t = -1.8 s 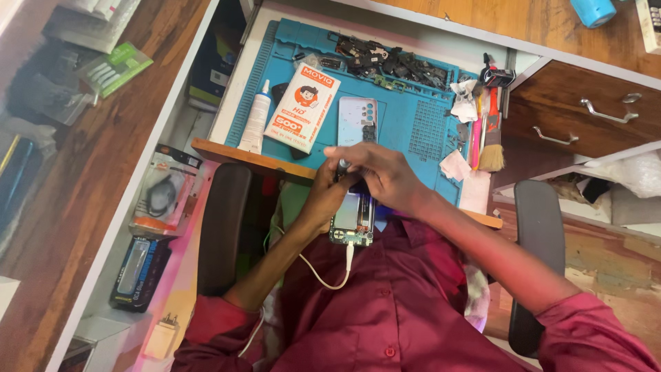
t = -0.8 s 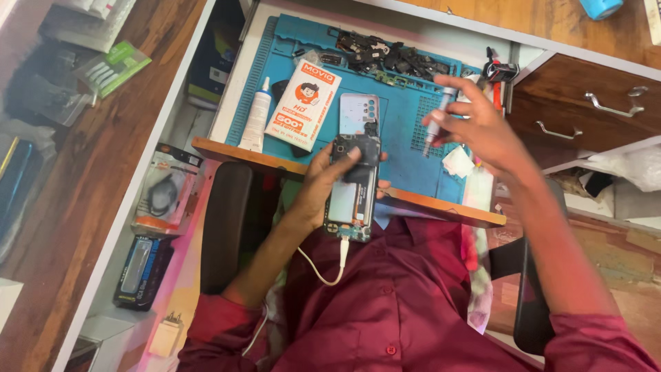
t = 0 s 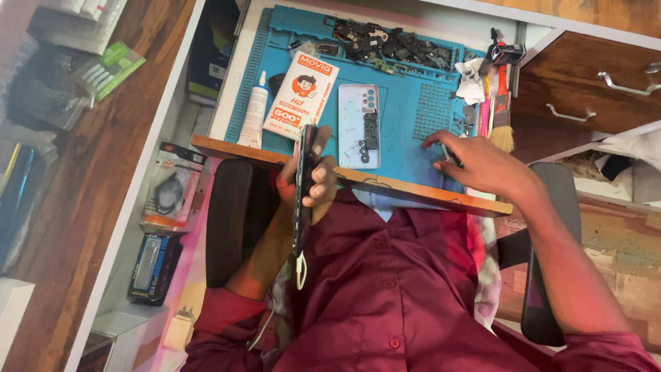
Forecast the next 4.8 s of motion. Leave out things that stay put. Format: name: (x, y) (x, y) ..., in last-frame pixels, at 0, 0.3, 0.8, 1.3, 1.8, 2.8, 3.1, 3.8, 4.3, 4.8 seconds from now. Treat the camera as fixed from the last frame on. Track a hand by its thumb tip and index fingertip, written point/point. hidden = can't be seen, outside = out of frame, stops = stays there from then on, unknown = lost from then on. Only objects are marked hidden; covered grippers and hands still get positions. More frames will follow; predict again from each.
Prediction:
opened smartphone: (303, 190) (296, 186) (304, 183) (321, 180) (360, 187) stops
silver precision screwdriver: (449, 157) (450, 151) (445, 148) (424, 135) (432, 119) (407, 140) (407, 141) (408, 142) stops
white charging cable: (301, 284) (294, 285) (302, 282) (312, 280) (326, 281) stops
left hand: (294, 151)/(313, 153) (284, 171)/(303, 157) (291, 150)/(314, 145) (310, 136)/(326, 141) (367, 153)/(372, 139) (364, 155)/(377, 144) (365, 153)/(377, 144) (377, 170)/(376, 148) (372, 165)/(378, 149) (377, 167)/(377, 151)
right hand: (437, 167)/(429, 144) (448, 157)/(433, 127) (434, 154)/(436, 127) (420, 136)/(427, 107) (439, 122)/(450, 85) (405, 147)/(420, 103) (405, 148)/(420, 107) (404, 149)/(423, 108) (403, 149)/(423, 108) (410, 144)/(433, 103)

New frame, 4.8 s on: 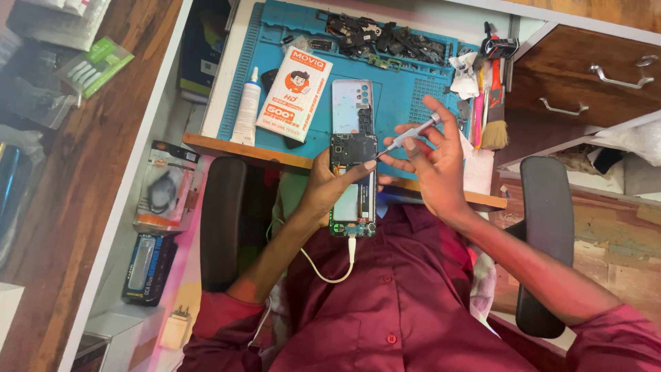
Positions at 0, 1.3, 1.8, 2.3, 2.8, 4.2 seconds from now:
silver precision screwdriver: (407, 135) (406, 138) (405, 138) (406, 137) (401, 146) (382, 156)
right hand: (406, 141)/(428, 99) (402, 144)/(422, 105) (402, 144)/(422, 103) (401, 145)/(423, 102) (400, 150)/(414, 113) (388, 163)/(377, 145)

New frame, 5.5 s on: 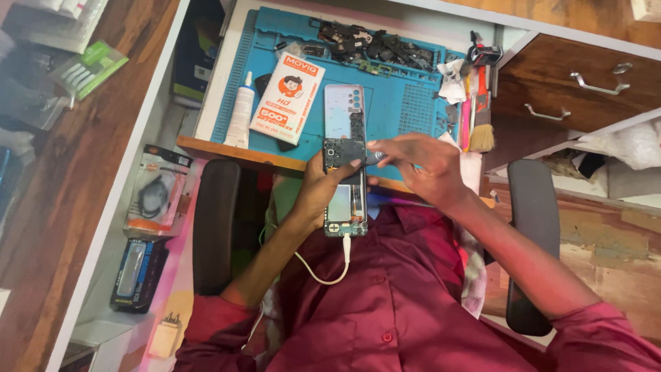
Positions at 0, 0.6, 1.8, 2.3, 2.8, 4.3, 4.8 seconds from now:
silver precision screwdriver: (375, 156) (379, 156) (386, 141) (432, 153) (424, 144) (407, 138) (406, 139)
left hand: (359, 162)/(361, 151) (360, 165)/(358, 152) (364, 163)/(368, 146) (359, 155)/(366, 147) (360, 156)/(367, 147) (363, 155)/(375, 156) (361, 156)/(375, 157)
right hand: (394, 153)/(374, 142) (392, 161)/(375, 142) (380, 155)/(387, 107) (423, 163)/(422, 134) (423, 152)/(412, 117) (399, 148)/(424, 98) (398, 149)/(424, 99)

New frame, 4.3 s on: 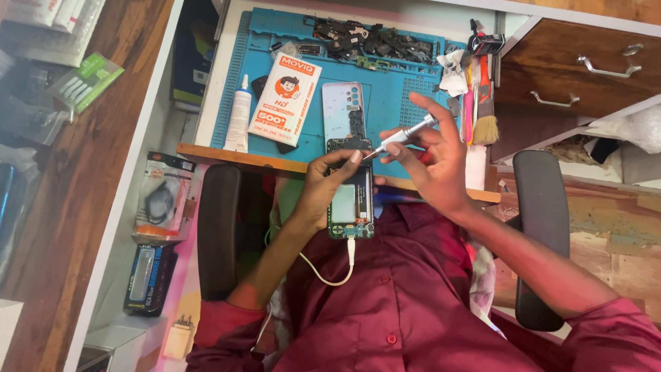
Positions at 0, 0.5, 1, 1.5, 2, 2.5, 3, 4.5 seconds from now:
silver precision screwdriver: (400, 137) (398, 138) (417, 117) (376, 117) (375, 121) (376, 123) (377, 123) (347, 134)
left hand: (357, 156)/(370, 156) (356, 157)/(369, 158) (357, 157)/(342, 116) (362, 159)/(372, 151) (364, 163)/(372, 154) (366, 163)/(373, 155) (365, 163)/(372, 156) (360, 164)/(366, 162)
right hand: (392, 148)/(415, 96) (391, 148)/(414, 97) (415, 118)/(441, 71) (372, 120)/(385, 78) (371, 124)/(384, 87) (373, 124)/(387, 89) (371, 128)/(391, 82) (367, 137)/(333, 111)

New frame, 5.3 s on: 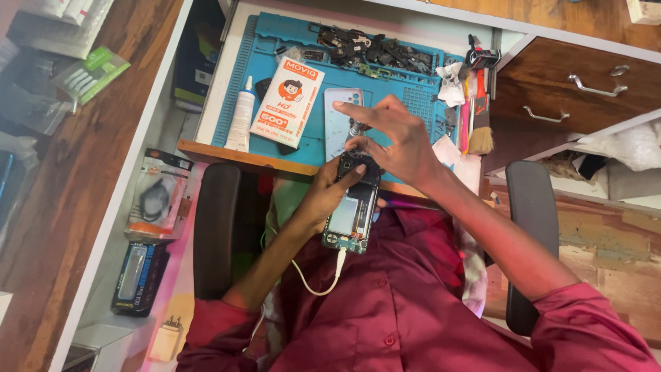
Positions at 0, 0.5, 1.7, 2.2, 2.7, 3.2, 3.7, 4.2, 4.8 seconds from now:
opened smartphone: (353, 203) (352, 203) (352, 205) (354, 203) (320, 174) (326, 176) (341, 184) stops
silver precision screwdriver: (355, 128) (353, 129) (355, 131) (369, 122) (404, 113) (404, 111) (370, 133) stops
white charging cable: (313, 293) (312, 295) (312, 296) (311, 297) (311, 274) (312, 275) stops
left hand: (364, 166)/(371, 166) (361, 167)/(369, 165) (363, 168)/(370, 168) (367, 168)/(371, 163) (323, 135)/(328, 129) (344, 160)/(334, 131) (362, 177)/(354, 137) (362, 176)/(354, 137) (355, 168)/(358, 136)
right hand: (356, 142)/(341, 107) (368, 135)/(342, 100) (361, 136)/(340, 103) (369, 122)/(371, 75) (401, 112)/(407, 78) (404, 106)/(411, 73) (365, 142)/(377, 93) (363, 145)/(374, 96) (361, 146)/(375, 95)

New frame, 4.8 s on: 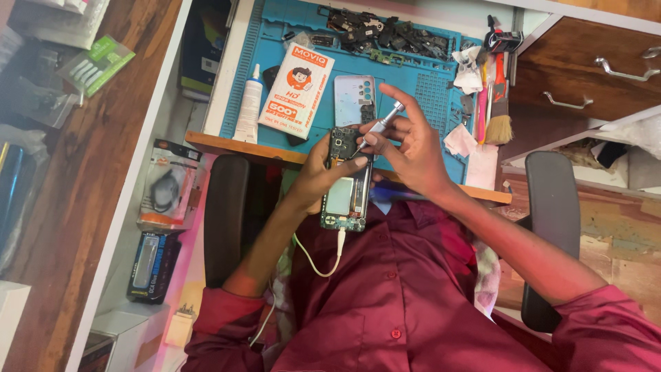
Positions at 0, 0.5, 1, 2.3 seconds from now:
left hand: (362, 162)/(365, 129) (342, 151)/(368, 127) (354, 155)/(371, 126) (349, 148)/(372, 126)

